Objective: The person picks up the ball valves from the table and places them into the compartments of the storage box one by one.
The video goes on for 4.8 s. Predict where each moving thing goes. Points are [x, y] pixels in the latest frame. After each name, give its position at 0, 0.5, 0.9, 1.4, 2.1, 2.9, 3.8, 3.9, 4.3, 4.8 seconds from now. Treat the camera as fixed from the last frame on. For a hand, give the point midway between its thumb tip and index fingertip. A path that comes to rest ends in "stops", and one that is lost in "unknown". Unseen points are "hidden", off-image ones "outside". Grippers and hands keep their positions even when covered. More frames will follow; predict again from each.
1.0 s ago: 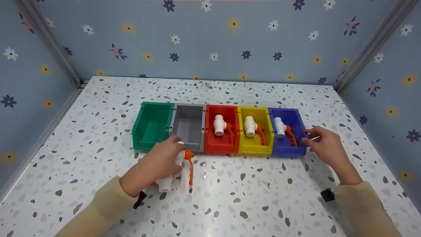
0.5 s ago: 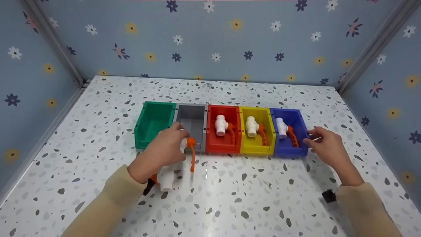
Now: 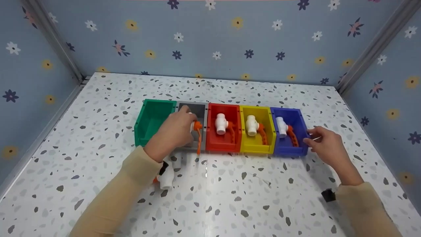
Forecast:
left hand: [191, 127] [188, 116] [190, 112] [191, 115] [191, 121] [192, 123] [178, 145] [177, 152] [170, 170] [169, 176]

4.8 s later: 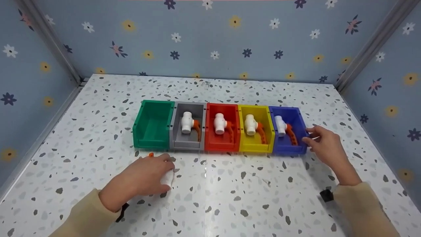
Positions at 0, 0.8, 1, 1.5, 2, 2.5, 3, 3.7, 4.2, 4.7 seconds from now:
white ball valve with orange handle: [164, 176] [163, 175] [162, 174] [158, 160] [161, 136] [158, 127] [161, 127] [159, 131] stops
left hand: [168, 176] [163, 177] [161, 176] [159, 166] [161, 141] [157, 129] [158, 127] [157, 131] [157, 127] [158, 127]

